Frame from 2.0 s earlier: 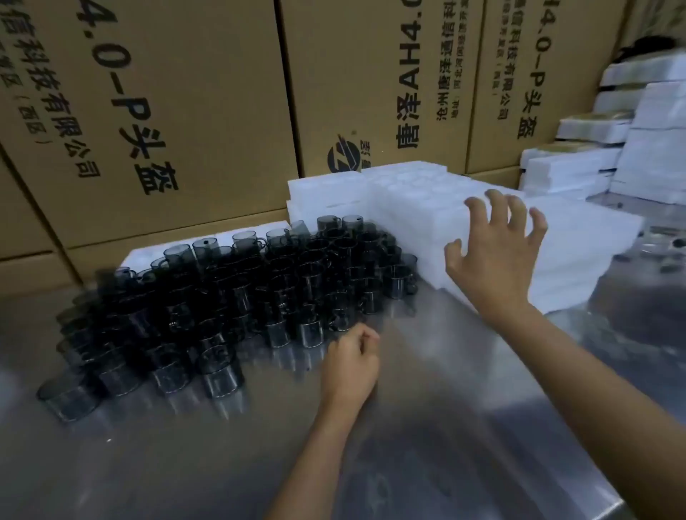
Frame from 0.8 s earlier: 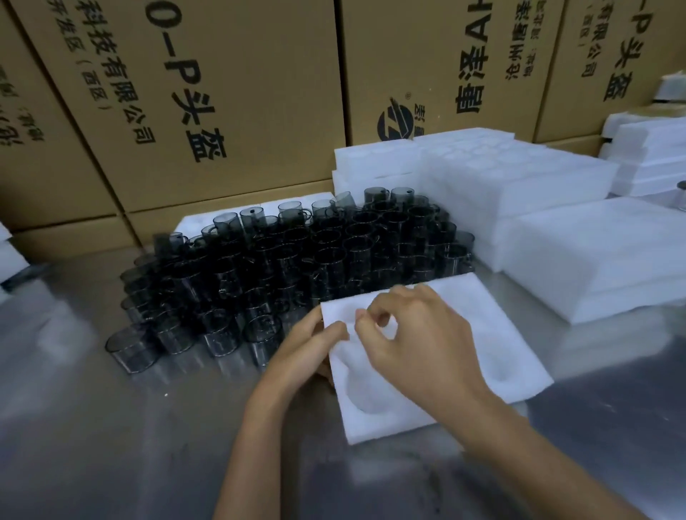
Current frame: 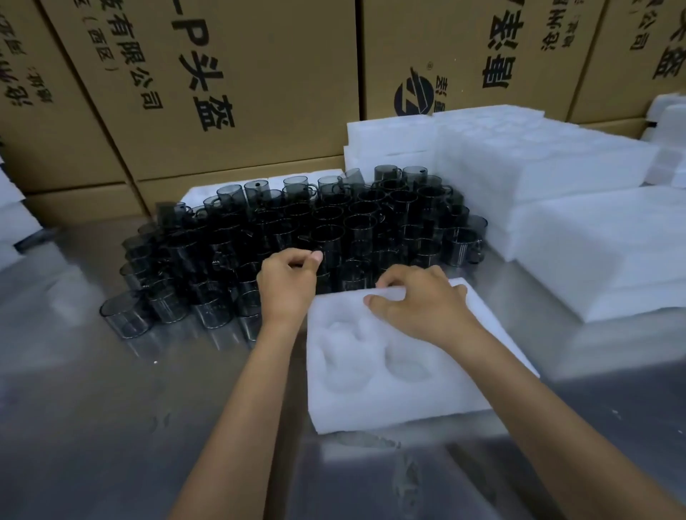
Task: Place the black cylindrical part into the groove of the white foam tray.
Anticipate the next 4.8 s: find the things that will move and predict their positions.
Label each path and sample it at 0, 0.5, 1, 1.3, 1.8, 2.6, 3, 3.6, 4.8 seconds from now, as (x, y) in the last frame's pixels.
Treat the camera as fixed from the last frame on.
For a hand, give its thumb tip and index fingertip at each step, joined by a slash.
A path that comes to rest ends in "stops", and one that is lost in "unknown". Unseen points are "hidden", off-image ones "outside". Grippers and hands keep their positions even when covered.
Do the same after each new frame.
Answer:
smoky black glass cup: (304, 268) (348, 243) (334, 267) (333, 292) (329, 301) (334, 308) (336, 311) (345, 311) (345, 311)
left hand: (316, 250)/(318, 255) (346, 277)/(340, 270) (369, 294)/(329, 251) (372, 310)/(344, 277) (358, 321)/(351, 278) (324, 299)/(337, 285) (327, 305)/(325, 269) (286, 284)/(290, 265) (377, 287)/(386, 271)
right hand: (368, 293)/(378, 288) (349, 245)/(343, 221) (349, 260)/(341, 232) (346, 271)/(334, 278) (341, 285)/(339, 291) (342, 285)/(334, 291) (343, 298)/(340, 286) (359, 281)/(341, 283) (390, 249)/(379, 244)

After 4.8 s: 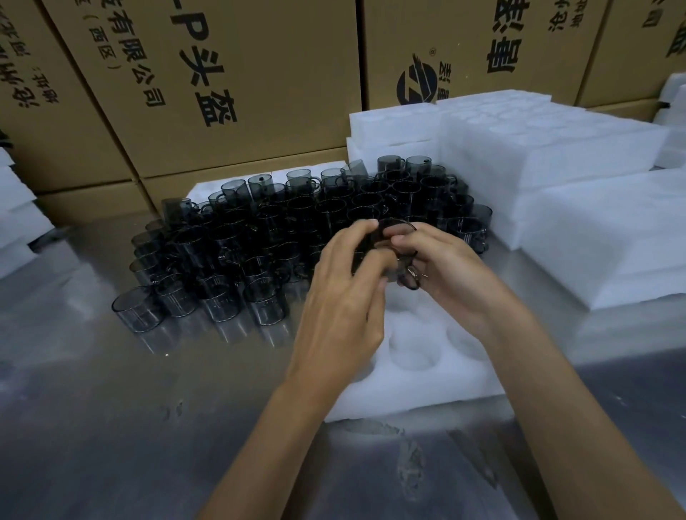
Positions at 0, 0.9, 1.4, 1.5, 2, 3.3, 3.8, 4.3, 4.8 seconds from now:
smoky black glass cup: (393, 251) (394, 287) (395, 295) (395, 296) (394, 297) hidden (335, 304) stops
smoky black glass cup: hidden hidden hidden hidden hidden (469, 253) (469, 280) (457, 289) (406, 298)
left hand: (380, 278)/(388, 263) (386, 305)/(382, 252) (386, 293)/(383, 267) (387, 298)/(384, 269) (388, 293)/(389, 277) (468, 267)/(446, 231) (466, 273)/(446, 269) (450, 287)/(440, 267) (356, 268)/(368, 262)
right hand: (392, 240)/(381, 236) (394, 257)/(413, 284) (395, 265)/(389, 276) (394, 271)/(395, 278) (393, 266)/(396, 277) (464, 239)/(458, 253) (453, 252)/(442, 260) (442, 283)/(439, 269) (401, 287)/(399, 278)

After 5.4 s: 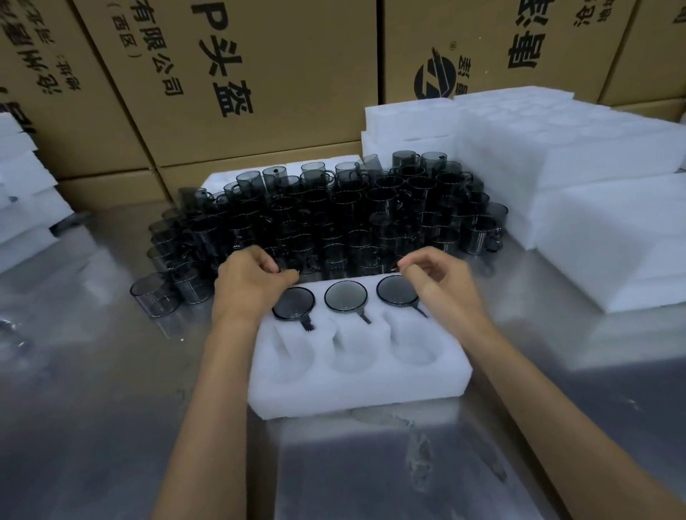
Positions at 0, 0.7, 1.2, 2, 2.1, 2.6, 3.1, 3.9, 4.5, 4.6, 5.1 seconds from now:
smoky black glass cup: hidden (296, 312) (279, 324) (285, 354) (285, 354) (286, 357) stops
smoky black glass cup: hidden hidden hidden hidden hidden (227, 292) (235, 289) (356, 328) (346, 340) stops
left hand: (293, 270)/(278, 272) (306, 300)/(312, 270) (271, 304)/(266, 300) (273, 339)/(256, 327) (274, 340)/(255, 318) (294, 352)/(263, 337) (249, 306)/(238, 303) (379, 344)/(369, 303) (314, 306)/(328, 305) (319, 306)/(333, 306) (328, 317)/(337, 315)
right hand: (405, 268)/(396, 268) (322, 276)/(311, 282) (307, 284)/(298, 283) (295, 311)/(295, 315) (296, 310)/(299, 313) (294, 323)/(296, 304) (303, 316)/(298, 309) (363, 299)/(357, 297) (359, 311)/(353, 317) (361, 316)/(357, 322) (353, 303)/(365, 325)

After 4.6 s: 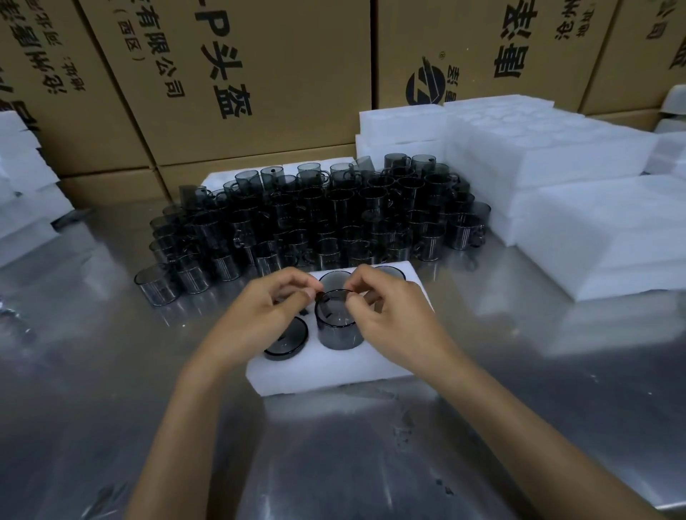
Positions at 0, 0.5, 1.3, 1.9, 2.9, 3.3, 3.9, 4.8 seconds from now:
smoky black glass cup: hidden hidden hidden (242, 236) (389, 287) (384, 295) (386, 298) (386, 306)
left hand: (314, 290)/(327, 290) (322, 300)/(331, 298) (326, 291)/(327, 295) (248, 244)/(236, 214) (370, 291)/(378, 264) (394, 310)/(382, 274) (378, 301)/(382, 272) (387, 319)/(383, 293)
right hand: (352, 299)/(349, 303) (345, 287)/(356, 307) (336, 306)/(343, 304) (337, 288)/(334, 284) (392, 256)/(390, 257) (387, 262)/(386, 265) (395, 277)/(396, 276) (392, 291)/(397, 248)

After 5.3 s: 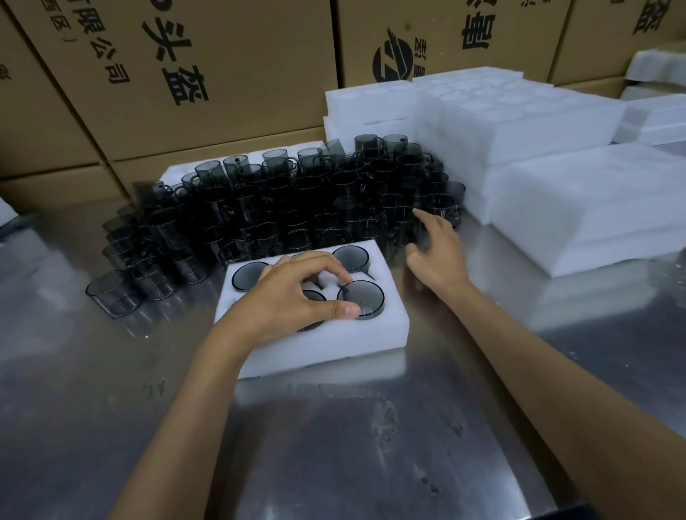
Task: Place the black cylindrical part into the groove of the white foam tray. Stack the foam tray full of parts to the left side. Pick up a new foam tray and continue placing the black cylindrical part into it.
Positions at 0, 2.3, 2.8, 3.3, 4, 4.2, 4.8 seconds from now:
white foam tray: (312, 310) hidden hidden (83, 207) stops
white foam tray: (592, 195) (592, 195) (592, 195) (592, 195) (592, 195) (673, 177) (540, 289)
smoky black glass cup: (251, 277) hidden hidden hidden (46, 211) stops
smoky black glass cup: (349, 258) hidden hidden hidden (66, 186) stops
smoky black glass cup: (304, 310) hidden hidden hidden (95, 190) stops
smoky black glass cup: (360, 299) hidden hidden hidden (101, 179) stops
right hand: (412, 248)/(415, 214) (205, 258)/(214, 269) (210, 259)/(221, 269) (220, 260)/(230, 274) (474, 178)/(510, 123) (518, 219)/(545, 167) (396, 288)/(389, 262)

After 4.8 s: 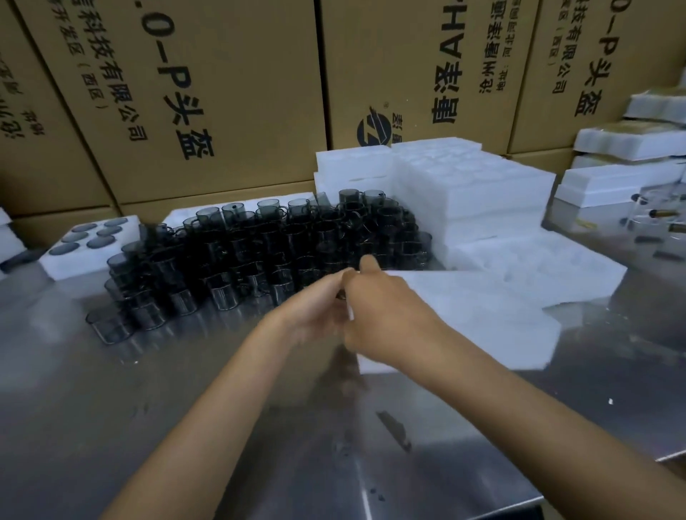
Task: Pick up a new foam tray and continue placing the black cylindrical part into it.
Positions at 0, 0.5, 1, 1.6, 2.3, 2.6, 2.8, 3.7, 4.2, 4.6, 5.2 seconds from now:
white foam tray: (456, 319) (329, 343) (319, 337) (320, 343) stops
smoky black glass cup: hidden hidden (365, 284) (266, 276) (259, 298) (262, 303) (263, 306) (266, 310) (266, 310) (266, 310) hidden
left hand: (360, 274)/(371, 284) (265, 318)/(265, 317) (259, 313)/(261, 303) (278, 299)/(252, 239) (269, 321)/(262, 277) (264, 302)/(267, 275) (252, 298)/(265, 282) (259, 303)/(262, 291) (254, 298)/(260, 292) (249, 294)/(255, 284) (309, 292)/(300, 250)
right hand: (354, 320)/(351, 298) (349, 282)/(338, 277) (356, 277)/(357, 278) (287, 290)/(277, 276) (273, 285)/(270, 284) (277, 294)/(275, 292) (273, 297)/(273, 296) (278, 303)/(280, 292) (307, 278)/(311, 281) (326, 267)/(314, 261) (322, 245)/(320, 250)

